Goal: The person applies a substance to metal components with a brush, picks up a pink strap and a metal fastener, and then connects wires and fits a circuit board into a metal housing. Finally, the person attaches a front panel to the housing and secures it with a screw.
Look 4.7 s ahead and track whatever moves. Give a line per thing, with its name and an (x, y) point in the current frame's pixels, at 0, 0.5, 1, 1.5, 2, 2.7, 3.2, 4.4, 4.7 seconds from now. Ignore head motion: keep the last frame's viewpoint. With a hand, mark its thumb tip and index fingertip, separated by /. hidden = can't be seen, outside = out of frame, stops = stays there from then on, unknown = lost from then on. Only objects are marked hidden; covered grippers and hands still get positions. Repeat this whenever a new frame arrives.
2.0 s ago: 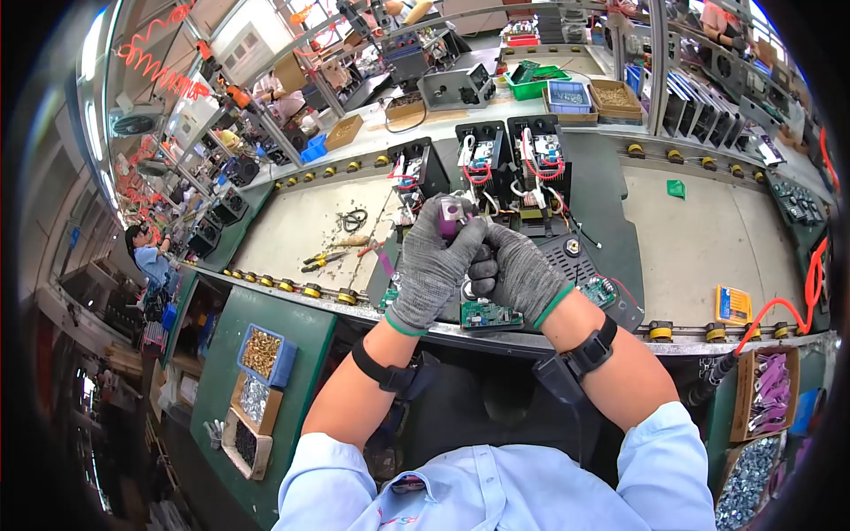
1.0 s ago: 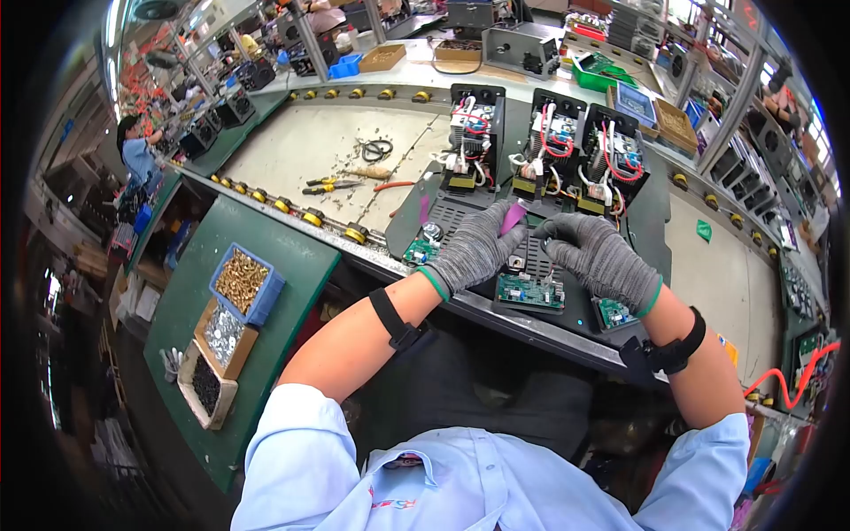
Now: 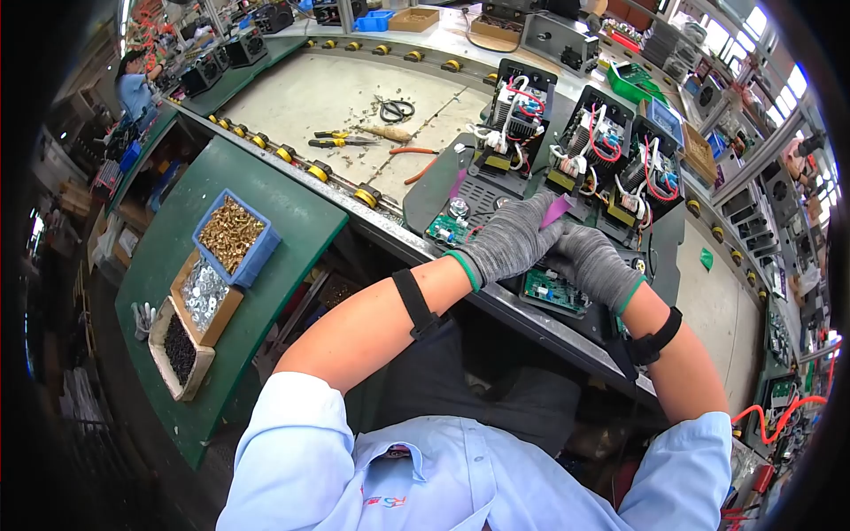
grey front panel with green circuit board: (635, 276) (635, 276) (635, 276) (635, 276) (635, 276) (635, 276) (635, 276) (634, 302) (618, 307)
pink metal strap: (555, 211) (552, 213) (551, 214) (555, 214) (554, 215) (549, 213) (564, 181) hidden hidden
left hand: (561, 228)/(547, 207) (569, 229)/(555, 208) (562, 229)/(552, 208) (559, 230)/(552, 203) (568, 231)/(559, 203) (566, 232)/(556, 206) (634, 238)/(623, 210) (655, 273)/(644, 275) (634, 263)/(624, 261)
right hand: (544, 265)/(537, 248) (543, 263)/(553, 245) (558, 269)/(565, 254) (539, 261)/(547, 241) (542, 261)/(546, 241) (538, 266)/(545, 248) (717, 232)/(716, 216) (691, 331)/(681, 317) (657, 309)/(660, 295)

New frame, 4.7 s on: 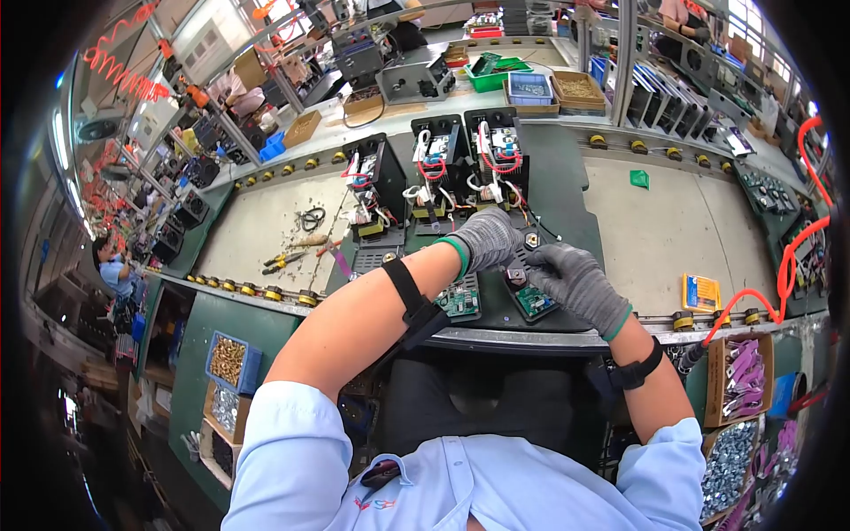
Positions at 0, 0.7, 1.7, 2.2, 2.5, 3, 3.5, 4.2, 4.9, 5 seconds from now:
right hand: (533, 273)/(534, 259) (519, 271)/(521, 257) (508, 280)/(514, 258) (503, 273)/(509, 252) (505, 283)/(503, 259) (521, 272)/(520, 251) (505, 271)/(504, 251) (507, 281)/(514, 258) (511, 283)/(514, 251) (517, 281)/(520, 255)

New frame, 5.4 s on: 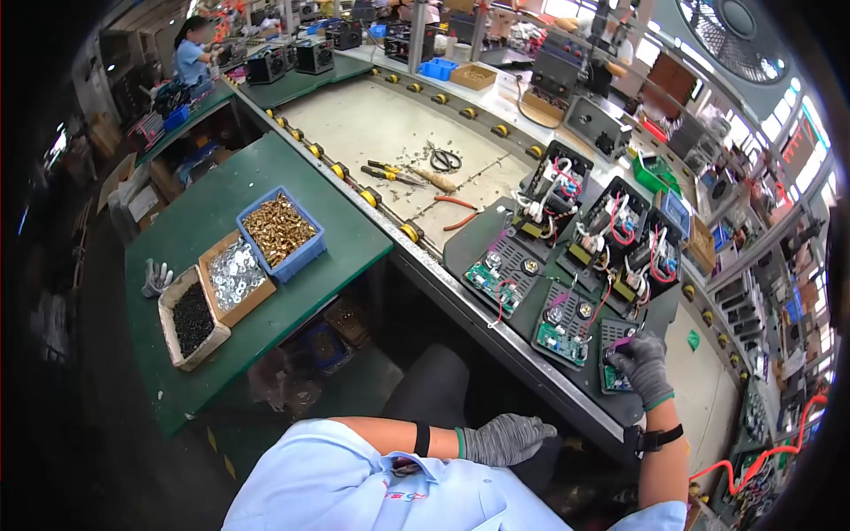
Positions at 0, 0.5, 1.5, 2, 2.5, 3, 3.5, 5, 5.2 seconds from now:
left hand: (537, 445)/(551, 430) (589, 380)/(602, 369) (554, 444)/(569, 437) (549, 451)/(563, 443) (547, 462)/(561, 459) (588, 445)/(603, 435) (639, 400)/(643, 396) (651, 379)/(640, 371) (668, 357)/(669, 346)
right hand: (611, 359)/(622, 352) (638, 395)/(641, 383) outside outside unknown

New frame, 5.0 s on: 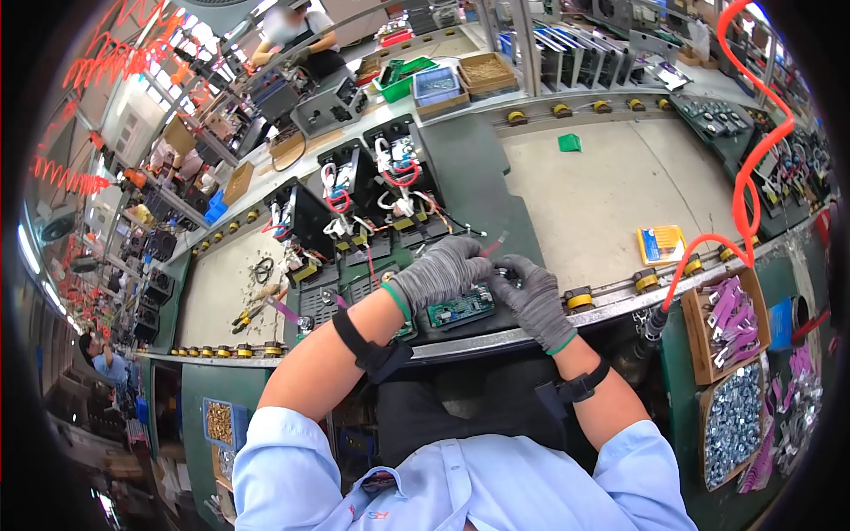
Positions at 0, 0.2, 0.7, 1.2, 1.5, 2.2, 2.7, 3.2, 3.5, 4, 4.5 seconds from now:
grey front panel with green circuit board: (456, 295) (453, 282) (453, 282) (457, 280) (458, 297) (450, 310) (398, 220) (399, 223) (399, 191) (397, 193) (380, 198)
grey front panel with green circuit board: (380, 303) (380, 303) (366, 307) (358, 313) stops
pink metal strap: (426, 267) (426, 267) (426, 267) (433, 265) (441, 290) (471, 300) (426, 192) (409, 174) (380, 141) (376, 141) (347, 154)
small silver metal fastener: (506, 273) hidden hidden hidden hidden hidden hidden hidden (416, 241) (412, 238) hidden
left hand: (488, 269)/(479, 268) (409, 277)/(409, 260) (405, 337)/(400, 316) (427, 312)/(417, 255) (443, 334)/(436, 282) (450, 340)/(452, 302) (375, 202)/(397, 175) (368, 223)/(388, 184) (385, 192)/(381, 174) (387, 193)/(383, 178) (370, 192)/(363, 188)
right hand: (494, 279)/(497, 263) (510, 277)/(509, 267) (503, 280)/(504, 265) (494, 282)/(495, 271) (497, 282)/(499, 268) (495, 287)/(494, 272) (434, 218)/(429, 212) (428, 225)/(418, 228) (427, 229)/(419, 234) (422, 234)/(413, 239) (402, 218)/(406, 226)

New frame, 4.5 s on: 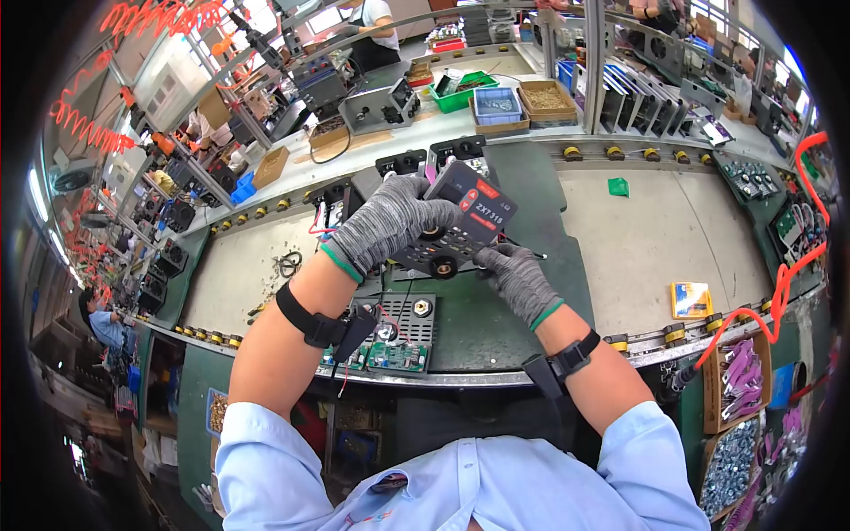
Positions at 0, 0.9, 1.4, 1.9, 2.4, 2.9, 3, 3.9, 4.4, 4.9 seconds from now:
grey front panel with green circuit board: (454, 223) (463, 278) (463, 280) (450, 293) (463, 302) (466, 299) (465, 296) (464, 284) stops
black metal housing with wiring: (465, 166) (473, 203) stops
left hand: (460, 222)/(443, 212) (437, 252)/(454, 258) (437, 253)/(453, 258) (422, 266)/(444, 268) (441, 278)/(453, 280) (443, 275)/(460, 277) (441, 272)/(461, 273) (438, 258)/(455, 265) stops
right hand: (476, 248)/(476, 256) (501, 298)/(490, 305) (502, 296)/(489, 305) (480, 304)/(480, 301) (494, 301)/(501, 302) (499, 301)/(493, 304) (498, 304)/(491, 307) (492, 326)/(487, 301) (515, 303)/(501, 296) (512, 297)/(500, 293)

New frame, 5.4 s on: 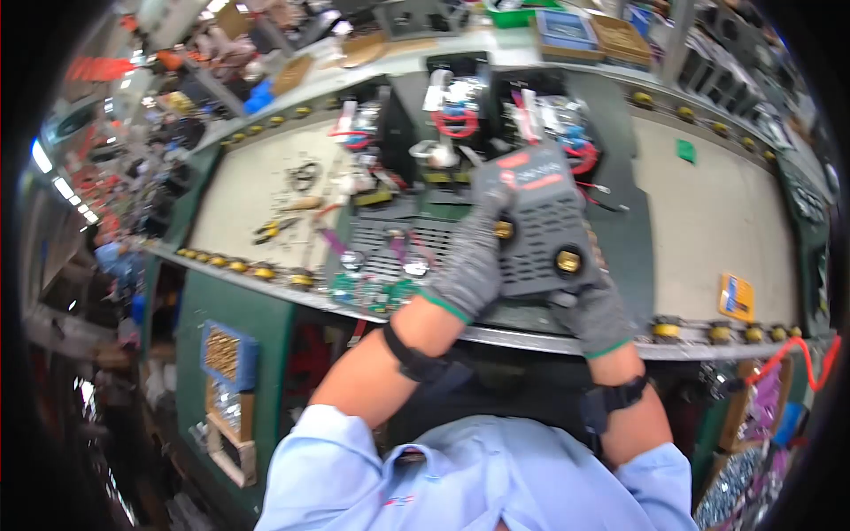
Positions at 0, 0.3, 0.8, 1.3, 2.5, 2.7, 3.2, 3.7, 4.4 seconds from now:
grey front panel with green circuit board: (534, 223) (537, 219) (536, 218) (536, 218) (536, 219) (537, 219) (535, 217) (533, 216) (542, 246)
left hand: (506, 189)/(533, 191) (505, 182)/(521, 200) (503, 183)/(523, 204) (505, 184)/(527, 197) (511, 186)/(521, 199) (512, 186)/(523, 199) (510, 186)/(522, 198) (509, 185)/(523, 197) (544, 245)/(537, 222)
right hand: (559, 282)/(562, 248) (565, 276)/(565, 253) (582, 249)/(573, 247) (570, 267)/(559, 239) (577, 252)/(561, 243) (574, 257)/(560, 249) (579, 246)/(560, 249) (578, 251)/(559, 247) (601, 292)/(610, 286)

